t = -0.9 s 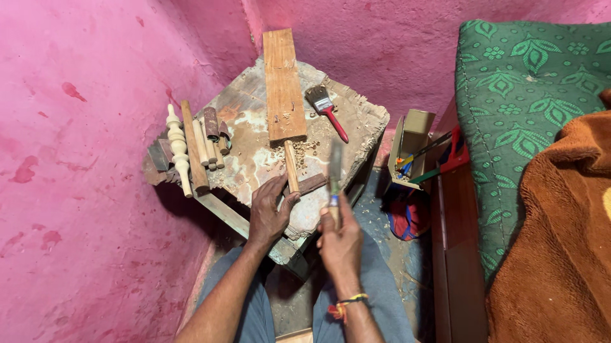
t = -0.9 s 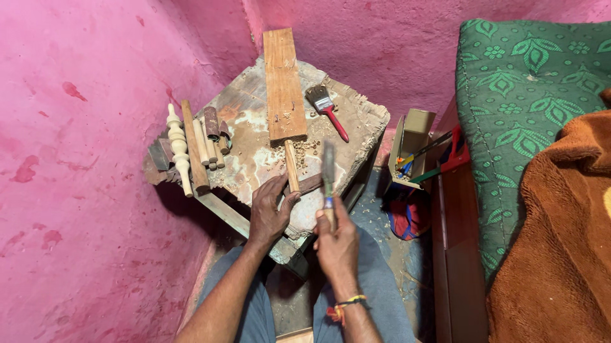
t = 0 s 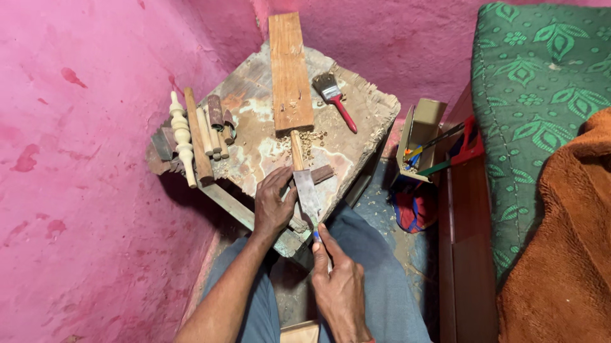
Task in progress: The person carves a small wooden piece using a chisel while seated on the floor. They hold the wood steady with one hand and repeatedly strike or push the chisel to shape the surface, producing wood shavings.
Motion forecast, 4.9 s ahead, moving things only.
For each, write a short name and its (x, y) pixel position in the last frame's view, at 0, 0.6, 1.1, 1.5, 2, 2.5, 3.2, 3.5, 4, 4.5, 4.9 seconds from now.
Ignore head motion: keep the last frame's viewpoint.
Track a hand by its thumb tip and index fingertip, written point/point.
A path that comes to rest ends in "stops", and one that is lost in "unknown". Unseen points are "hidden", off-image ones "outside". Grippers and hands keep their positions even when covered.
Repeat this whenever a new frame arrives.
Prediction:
wide chisel with blue-banded wooden handle: (311, 213) (308, 202) (310, 211) (310, 216) (306, 196) (308, 206) (306, 211) (302, 190) (311, 208) (307, 190) (303, 188)
right hand: (319, 250)/(324, 235) (314, 230)/(319, 216) (319, 254)/(322, 235) (320, 248)/(322, 233) (317, 227)/(319, 213) (317, 234)/(321, 220) (315, 229)/(318, 212) (311, 214)/(315, 201) (319, 237)/(323, 222) (311, 220)/(316, 209) (308, 216)/(313, 204)

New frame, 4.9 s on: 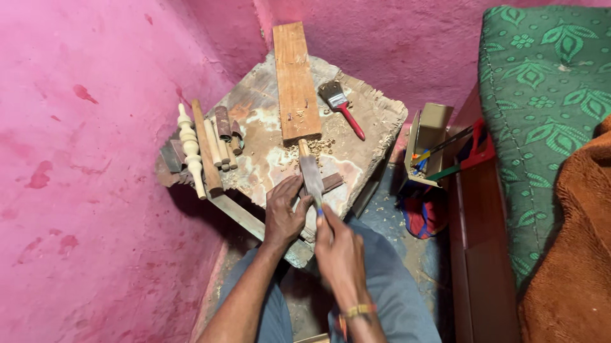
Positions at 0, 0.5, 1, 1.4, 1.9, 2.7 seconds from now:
wide chisel with blue-banded wooden handle: (315, 192) (315, 192) (319, 190) (314, 177) (326, 214) (327, 222)
right hand: (321, 221)/(325, 208) (323, 216)/(328, 202) (327, 217)/(330, 201) (321, 196)/(325, 183) (337, 244)/(338, 225) (337, 251)/(339, 229)

